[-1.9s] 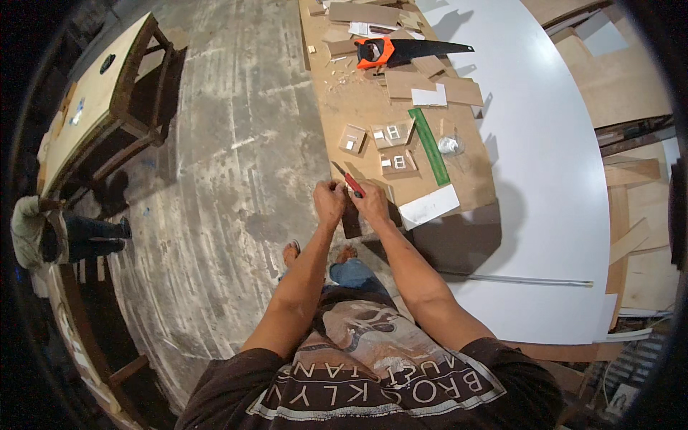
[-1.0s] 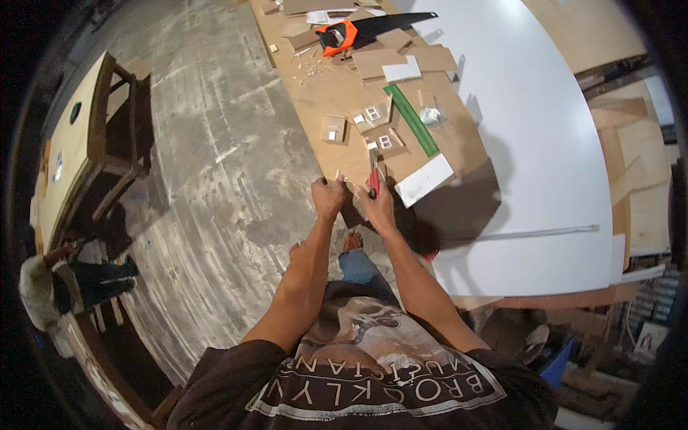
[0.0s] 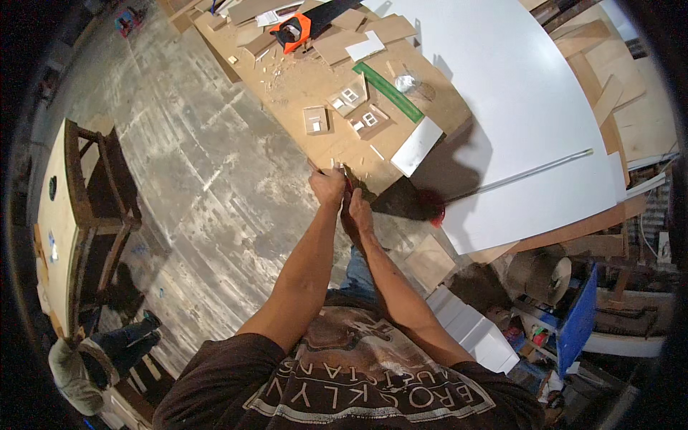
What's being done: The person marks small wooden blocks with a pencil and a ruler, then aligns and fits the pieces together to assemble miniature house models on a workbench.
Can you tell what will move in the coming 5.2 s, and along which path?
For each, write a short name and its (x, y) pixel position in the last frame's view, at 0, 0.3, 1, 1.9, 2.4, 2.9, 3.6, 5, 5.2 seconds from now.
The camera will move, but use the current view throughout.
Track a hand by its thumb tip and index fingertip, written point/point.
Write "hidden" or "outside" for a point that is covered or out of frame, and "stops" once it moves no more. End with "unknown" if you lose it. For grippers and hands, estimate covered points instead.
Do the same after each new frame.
red utility knife: (348, 185) (348, 185) (343, 185) (346, 182) (346, 181) (346, 185) (369, 189) (351, 146) (347, 145)
left hand: (338, 163)/(326, 172) (339, 163)/(328, 172) (329, 164)/(315, 172) (330, 158)/(315, 162) (330, 161)/(327, 160) (339, 169)/(341, 169) (335, 170)/(337, 165) (337, 179)/(334, 178) (340, 178)/(337, 179)
right hand: (349, 194)/(354, 196) (349, 197)/(353, 193) (347, 198)/(352, 198) (342, 190)/(350, 195) (343, 192)/(351, 196) (346, 198)/(353, 202) (363, 196)/(368, 201) (346, 154)/(367, 152) (345, 152)/(364, 151)

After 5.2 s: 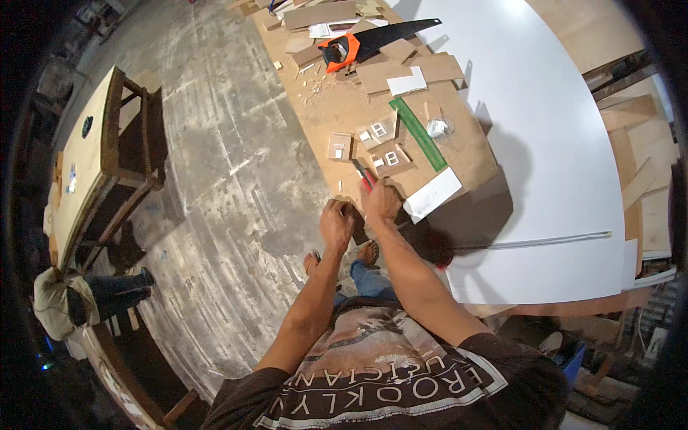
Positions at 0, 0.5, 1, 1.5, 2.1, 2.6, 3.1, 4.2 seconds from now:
red utility knife: (365, 177) (383, 182) (389, 193) (412, 197) (382, 179) (384, 172) stops
tiny pale wood strip: hidden hidden hidden hidden hidden (358, 203) (360, 193) (349, 167)
left hand: (350, 207)/(347, 207) (349, 204)/(346, 204) (354, 197)/(354, 195) (320, 169)/(313, 152) (330, 158)/(346, 130) (326, 156)/(344, 125) (305, 166)/(308, 157) (343, 165)/(345, 164)
right hand: (362, 183)/(380, 187) (375, 191)/(393, 192) (379, 199)/(396, 198) (402, 203)/(411, 202) (385, 203)/(400, 204) (356, 206)/(363, 200) (358, 192)/(364, 190) (351, 167)/(352, 169)

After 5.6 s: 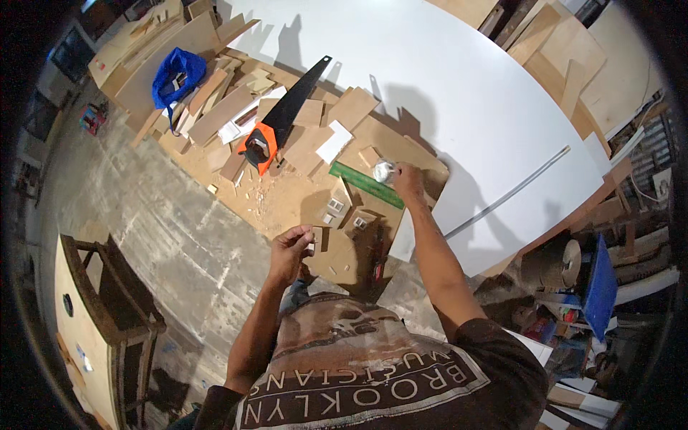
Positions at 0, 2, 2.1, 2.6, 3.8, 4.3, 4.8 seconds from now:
tiny pale wood strip: (311, 230) (341, 207) (341, 207) (336, 211) (294, 249) (327, 236) (328, 233)
thin wooden glue stick: (391, 170) (359, 210) (359, 210) (359, 215) (397, 169) stops
left hand: (310, 234)/(311, 228) (334, 214)/(339, 203) (334, 214)/(339, 203) (332, 217)/(336, 205) (290, 247)/(301, 244) (306, 248)/(308, 247) (309, 247)/(309, 237)
right hand: (396, 171)/(398, 174) (378, 214)/(376, 209) (378, 214)/(375, 209) (382, 220)/(379, 216) (303, 250)/(302, 244) (328, 234)/(331, 236) (329, 231)/(334, 235)

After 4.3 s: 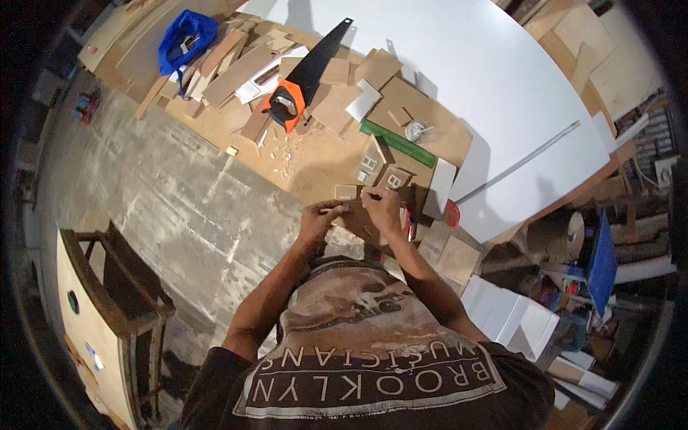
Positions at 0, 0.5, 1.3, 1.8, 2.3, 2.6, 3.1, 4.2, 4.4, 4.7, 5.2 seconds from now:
short pale wood sliver: hidden hidden hidden hidden hidden hidden (380, 226) (375, 223) (383, 219) (374, 231) (358, 195)
left hand: (340, 208)/(341, 207) (339, 208)/(337, 197) (336, 207)/(336, 196) (335, 205)/(334, 196) (335, 205)/(334, 195) (332, 205)/(332, 198) (325, 229)/(324, 232) (351, 243)/(348, 241) (352, 237)/(351, 234) (370, 239)/(371, 233) (346, 223)/(342, 224)
right hand: (363, 193)/(365, 195) (357, 191)/(362, 195) (362, 191)/(362, 194) (359, 191)/(362, 194) (359, 191)/(361, 193) (367, 189)/(367, 190) (389, 226)/(390, 223) (381, 224)/(383, 221) (384, 220)/(384, 221) (380, 230)/(377, 235) (360, 198)/(359, 201)

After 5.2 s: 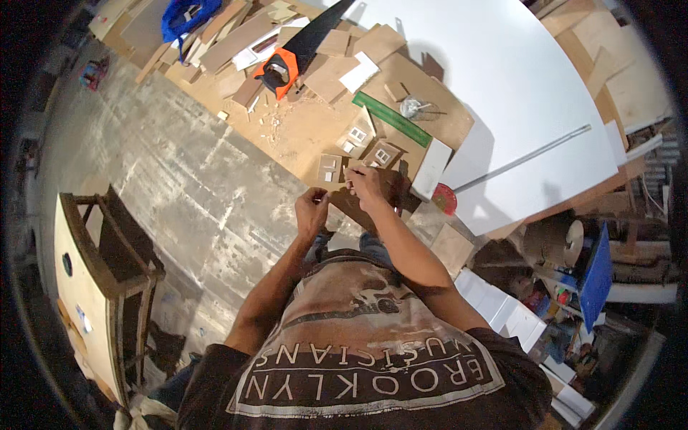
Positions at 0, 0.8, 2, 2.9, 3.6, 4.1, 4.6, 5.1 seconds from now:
left hand: (329, 195)/(325, 195) (302, 215)/(300, 214) (303, 215)/(300, 213) (302, 217)/(299, 215) (305, 210)/(303, 208) (302, 213)/(301, 212) stops
right hand: (346, 171)/(345, 174) (347, 166)/(348, 165) (340, 166)/(341, 161) stops

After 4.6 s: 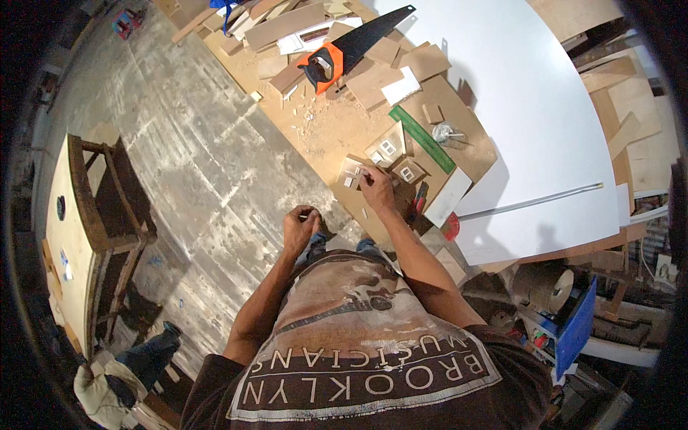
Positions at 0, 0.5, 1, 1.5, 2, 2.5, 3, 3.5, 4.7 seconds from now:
red utility knife: (420, 199) (420, 199) (420, 199) (415, 200) (416, 202) (430, 222) (373, 196) (371, 186) (371, 184)
short pale wood sliver: (358, 170) (358, 170) (375, 209) hidden hidden hidden hidden hidden hidden
left hand: (315, 212)/(313, 210) (316, 215)/(312, 211) (374, 207)/(373, 209) (385, 204)/(382, 205) (364, 196)/(362, 192) (355, 183)/(335, 165) (349, 186)/(331, 164) (356, 176)/(324, 167) (358, 174)/(328, 166)
right hand: (361, 175)/(362, 166) (361, 174)/(364, 166) (379, 215)/(379, 204) (408, 210)/(417, 203) (409, 202)/(421, 194) (424, 216)/(425, 212) (373, 198)/(372, 195) (373, 190)/(373, 195) (371, 187)/(374, 193)

